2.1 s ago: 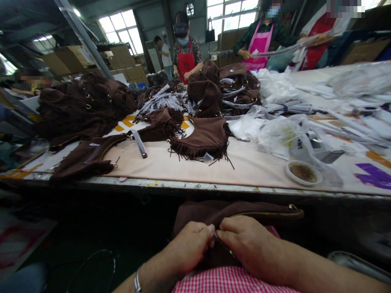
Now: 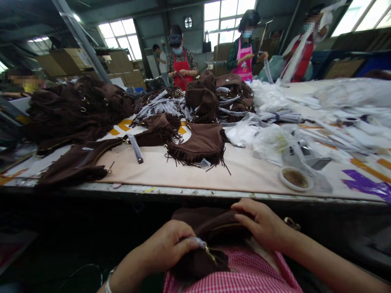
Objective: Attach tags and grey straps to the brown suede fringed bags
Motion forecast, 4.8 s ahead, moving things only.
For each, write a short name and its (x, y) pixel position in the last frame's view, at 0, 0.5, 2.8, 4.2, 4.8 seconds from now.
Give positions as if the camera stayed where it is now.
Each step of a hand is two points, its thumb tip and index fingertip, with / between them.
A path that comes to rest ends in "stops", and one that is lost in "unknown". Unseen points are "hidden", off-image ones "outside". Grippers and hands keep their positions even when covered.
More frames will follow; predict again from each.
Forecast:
brown suede fringed bag: (217, 232) (218, 234) (161, 178) (202, 206) (183, 216)
small pale grey tag: (199, 242) (165, 214) hidden hidden hidden
left hand: (201, 242)/(197, 254) (166, 212)/(164, 223) (116, 153)/(119, 148) (170, 210)/(174, 201) (159, 192)/(166, 190)
right hand: (236, 218)/(229, 212) (285, 281)/(252, 216) (253, 178)/(225, 176) (174, 207)/(177, 212) (198, 199)/(205, 199)

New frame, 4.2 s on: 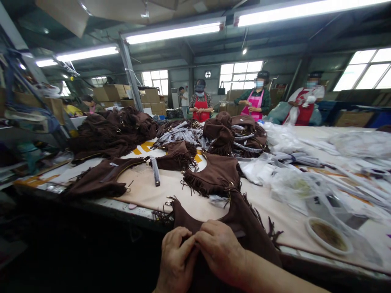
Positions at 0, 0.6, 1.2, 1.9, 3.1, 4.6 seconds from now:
brown suede fringed bag: (227, 248) (210, 256) (227, 253) (225, 262) (225, 270) (221, 275)
small pale grey tag: (218, 201) (218, 201) (219, 201) (217, 224) (211, 224) (214, 230)
left hand: (193, 246)/(198, 236) (187, 223)/(194, 221) (214, 237)/(218, 243) (216, 234)/(220, 241) (216, 235)/(222, 239) (215, 232)/(217, 244)
right hand: (199, 244)/(201, 250) (225, 239)/(230, 240) (223, 202)/(221, 203) (218, 228)/(221, 230) (216, 231)/(214, 233) (217, 228)/(218, 233)

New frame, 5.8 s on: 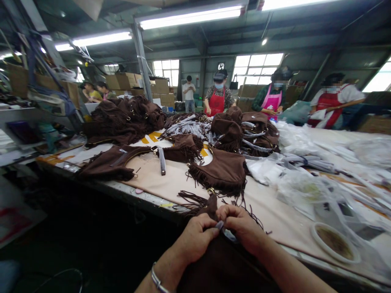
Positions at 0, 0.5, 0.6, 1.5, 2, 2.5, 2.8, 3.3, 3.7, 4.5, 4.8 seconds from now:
left hand: (219, 232)/(223, 237) (218, 229)/(221, 235) (218, 228)/(222, 235) (218, 226)/(220, 233) (217, 228)/(219, 230) (217, 229)/(220, 228) (217, 228)/(221, 231) (216, 226)/(220, 236) (221, 233)/(217, 235) (212, 227)/(217, 233) (213, 229)/(215, 233)
right hand: (224, 227)/(225, 223) (225, 214)/(223, 209) (219, 219)/(218, 216) (217, 219)/(219, 224) (218, 229)/(220, 232) (217, 232)/(217, 238) (224, 220)/(222, 222) (214, 225)/(211, 224) (215, 222)/(215, 225) (219, 222)/(220, 226) (218, 221)/(220, 226)

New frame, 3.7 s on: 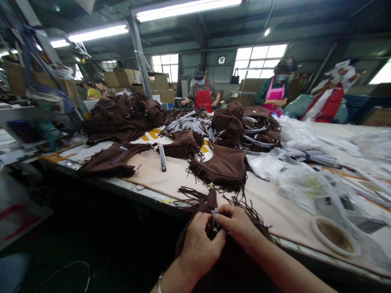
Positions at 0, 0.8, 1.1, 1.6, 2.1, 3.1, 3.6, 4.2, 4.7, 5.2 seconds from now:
brown suede fringed bag: (229, 257) (227, 257) (228, 258) (227, 257) (227, 259) (229, 255) (231, 259) (227, 261) (225, 264) (223, 264)
small pale grey tag: (215, 214) (218, 219) (218, 217) (219, 217) (223, 219) (220, 230) (220, 243) (212, 237) hidden hidden
left hand: (220, 228)/(216, 229) (211, 222)/(216, 227) (213, 224)/(214, 227) (214, 223)/(217, 229) (219, 222)/(218, 227) (225, 233)/(228, 235) (224, 240)/(223, 239) (215, 234)/(216, 250) (210, 240)/(214, 255) (210, 238)/(208, 257)
right hand: (214, 216)/(215, 219) (218, 216)/(219, 221) (217, 215)/(219, 220) (218, 217)/(220, 221) (220, 223)/(222, 225) (222, 231)/(222, 238) (225, 246)/(220, 251) (224, 250)/(214, 249) (212, 244)/(213, 248) (214, 246)/(215, 251)

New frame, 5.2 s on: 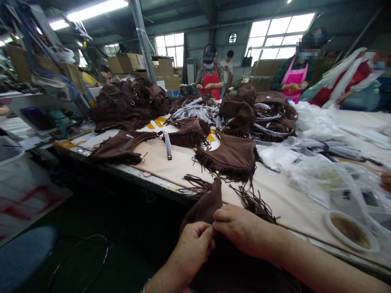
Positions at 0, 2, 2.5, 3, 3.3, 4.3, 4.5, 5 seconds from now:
brown suede fringed bag: (229, 251) hidden hidden (244, 245) (235, 248) (228, 247) (229, 248) (232, 248)
small pale grey tag: hidden hidden hidden (220, 225) (214, 233) (211, 235) stops
right hand: (220, 233)/(220, 238) outside outside unknown

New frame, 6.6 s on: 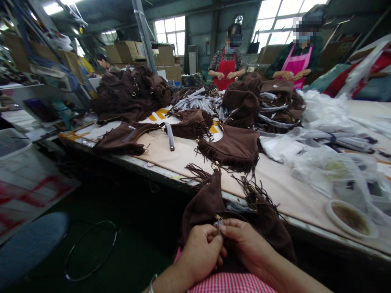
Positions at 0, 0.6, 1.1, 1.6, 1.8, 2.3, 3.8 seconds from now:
small pale grey tag: (220, 226) (220, 233) (221, 234) (221, 236) (221, 237) (218, 228) hidden
left hand: (224, 233)/(224, 244) (218, 225)/(213, 230) (216, 229)/(213, 238) (218, 223)/(211, 231) (215, 221)/(213, 230) (216, 222)/(218, 231) (224, 224)/(223, 233)
right hand: (218, 229)/(219, 231) (216, 229)/(215, 232) (217, 230)/(218, 237) (217, 230)/(220, 241) (217, 229)/(220, 242) (215, 229)/(218, 240) (216, 235)/(215, 235)

